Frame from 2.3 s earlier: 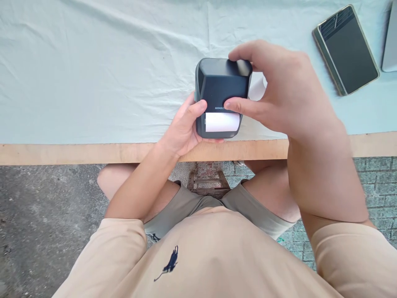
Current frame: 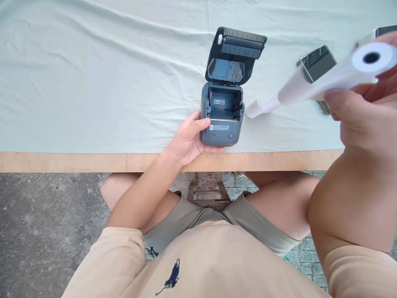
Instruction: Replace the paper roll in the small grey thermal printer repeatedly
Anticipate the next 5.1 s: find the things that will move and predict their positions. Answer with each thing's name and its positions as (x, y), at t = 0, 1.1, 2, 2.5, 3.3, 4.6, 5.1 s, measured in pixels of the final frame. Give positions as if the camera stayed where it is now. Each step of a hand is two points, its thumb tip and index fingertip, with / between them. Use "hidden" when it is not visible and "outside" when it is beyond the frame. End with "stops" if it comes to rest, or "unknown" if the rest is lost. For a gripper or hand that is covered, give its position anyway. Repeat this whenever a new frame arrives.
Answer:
white paper roll with wide black core: (263, 106) (306, 72) (224, 110) (227, 112) (226, 136) (226, 111) (228, 114)
left hand: (217, 113)/(217, 113) (216, 114)/(217, 113) (223, 125)/(216, 114) (227, 133)/(216, 112) (220, 118)/(217, 111) (205, 105)/(221, 114) (223, 121)/(219, 112)

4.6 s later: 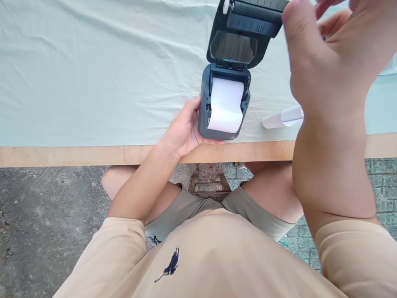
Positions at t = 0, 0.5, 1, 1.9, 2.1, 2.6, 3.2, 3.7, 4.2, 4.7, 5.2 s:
white paper roll with small core: (288, 117) (288, 117) (288, 117) (321, 104) (249, 125) (236, 84) (225, 96) (227, 97) (228, 125) (226, 125) (222, 126)
white paper roll with wide black core: (226, 98) (228, 101) (245, 94) (288, 77) stops
left hand: (204, 91)/(221, 101) (222, 108)/(219, 98) (213, 98)/(217, 98) (219, 98)/(218, 97) (222, 100)/(218, 98) (222, 104)/(218, 98) (221, 99)/(217, 99) (228, 113)/(215, 100) (227, 118)/(216, 99) (207, 89)/(224, 98) (197, 92)/(220, 92)
right hand: (232, 62)/(223, 43) (233, 105)/(233, 100) unknown

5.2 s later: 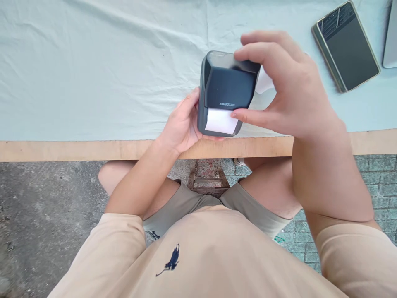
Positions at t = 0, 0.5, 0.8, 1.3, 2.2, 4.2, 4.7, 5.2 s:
small grey thermal printer: (226, 94) (220, 93) (224, 96) (226, 94) (218, 88) (224, 91) (230, 95) (227, 97)
white paper roll with small core: (221, 121) (222, 88) (229, 95) (240, 90) (263, 90) stops
white paper roll with wide black core: (265, 80) (265, 80) (265, 80) (274, 77) (285, 72) (227, 91) (228, 121) (226, 122)
left hand: (196, 85)/(219, 85) (194, 84)/(216, 85) (217, 96)/(221, 94) (220, 96)/(220, 96) (206, 85)/(216, 90) (225, 109)/(215, 95) (225, 108)/(218, 96) (206, 84)/(219, 92)
right hand: (228, 106)/(222, 65) (234, 73)/(234, 70) (236, 95)/(234, 97) (247, 99)/(236, 97) (272, 80)/(290, 72) unknown

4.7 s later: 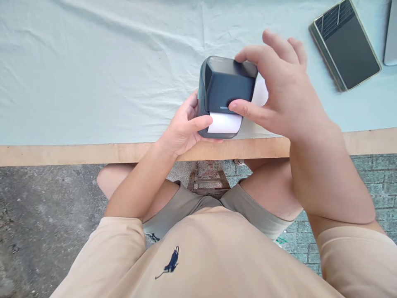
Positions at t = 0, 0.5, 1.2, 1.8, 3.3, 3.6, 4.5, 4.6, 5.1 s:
small grey thermal printer: (226, 97) (223, 98) (222, 96) (220, 91) (217, 93) (216, 93) (224, 94) (224, 95) (225, 98)
white paper roll with small core: (261, 91) (261, 91) (261, 91) (261, 91) (261, 91) (257, 94) hidden hidden (228, 102)
white paper roll with wide black core: (225, 123) (223, 123) (217, 124) (222, 94) (305, 72) stops
left hand: (221, 110)/(215, 97) (202, 86)/(216, 94) (195, 83)/(213, 93) (196, 86)/(212, 93) (194, 72)/(219, 93) (194, 75)/(220, 94) (213, 96)/(217, 100) stops
right hand: (228, 107)/(229, 71) (227, 105)/(228, 78) (225, 112)/(222, 66) (229, 89)/(230, 82) (313, 71)/(323, 73) (247, 98)/(261, 89) (239, 121)/(240, 106) (239, 110)/(241, 93) (236, 102)/(228, 89)

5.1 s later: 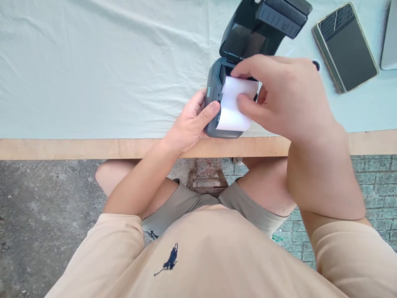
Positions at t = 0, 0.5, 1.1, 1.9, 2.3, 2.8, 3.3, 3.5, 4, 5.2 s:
small grey thermal printer: (228, 95) (223, 91) (229, 95) (226, 97) (223, 94) (218, 90) (220, 84) (223, 84) (228, 84) (225, 87)
white paper roll with small core: (238, 95) (223, 90) (232, 95) (224, 123) (224, 116) (218, 115) (221, 80) (224, 87) hidden (283, 115)
left hand: (219, 95)/(223, 94) (219, 92)/(216, 94) (227, 120)/(217, 96) (212, 94)/(216, 95) (188, 81)/(214, 73) (188, 85)/(205, 77) (191, 76)/(215, 77) (192, 76)/(216, 77) (197, 75)/(220, 75) (193, 77)/(218, 75)
right hand: (239, 100)/(232, 87) (228, 121)/(222, 111) (288, 72)/(279, 1) (225, 104)/(217, 66) (229, 106)/(221, 61) (229, 99)/(221, 46) (246, 1)/(250, 30) (235, 87)/(226, 77) unknown

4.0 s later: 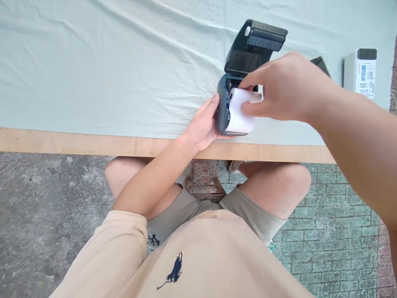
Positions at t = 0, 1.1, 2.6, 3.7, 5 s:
small grey thermal printer: (237, 99) (234, 102) (239, 103) (235, 109) (234, 105)
white paper roll with wide black core: hidden (303, 92) (237, 106) (233, 128) (237, 108)
left hand: (213, 90)/(229, 92) (209, 91)/(227, 92) (240, 117)/(226, 105) (218, 94)/(225, 102) (227, 98)/(226, 102)

